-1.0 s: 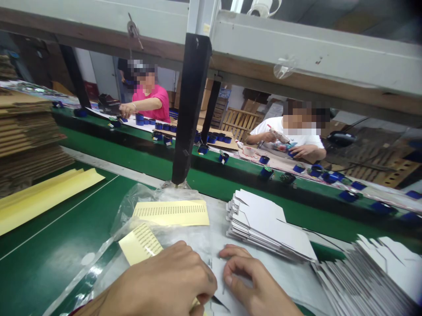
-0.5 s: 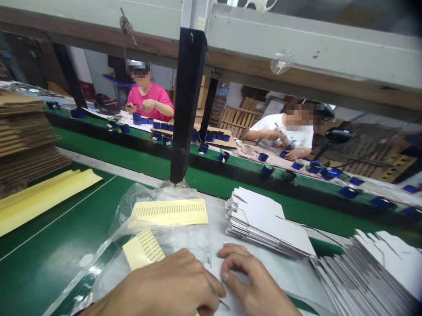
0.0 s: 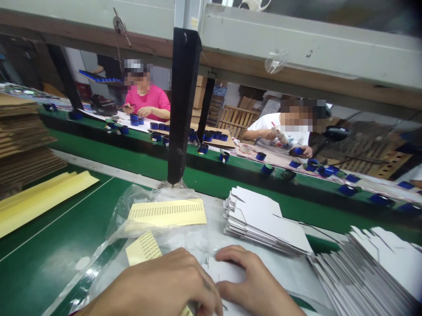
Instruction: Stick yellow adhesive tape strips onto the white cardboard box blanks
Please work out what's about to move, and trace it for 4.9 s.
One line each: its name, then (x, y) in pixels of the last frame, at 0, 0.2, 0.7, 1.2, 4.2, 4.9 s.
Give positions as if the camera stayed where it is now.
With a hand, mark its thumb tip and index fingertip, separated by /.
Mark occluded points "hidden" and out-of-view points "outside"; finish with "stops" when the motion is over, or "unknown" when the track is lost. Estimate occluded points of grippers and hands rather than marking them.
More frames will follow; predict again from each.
yellow sheet of adhesive strips: (163, 271) (173, 280) (173, 275) hidden hidden hidden
white cardboard box blank: (228, 288) (223, 290) (247, 289) outside (402, 265) (402, 265)
right hand: (221, 284)/(214, 260) (218, 277)/(214, 262) (239, 253)/(235, 252) outside (221, 266)/(222, 276) (222, 269)/(221, 275)

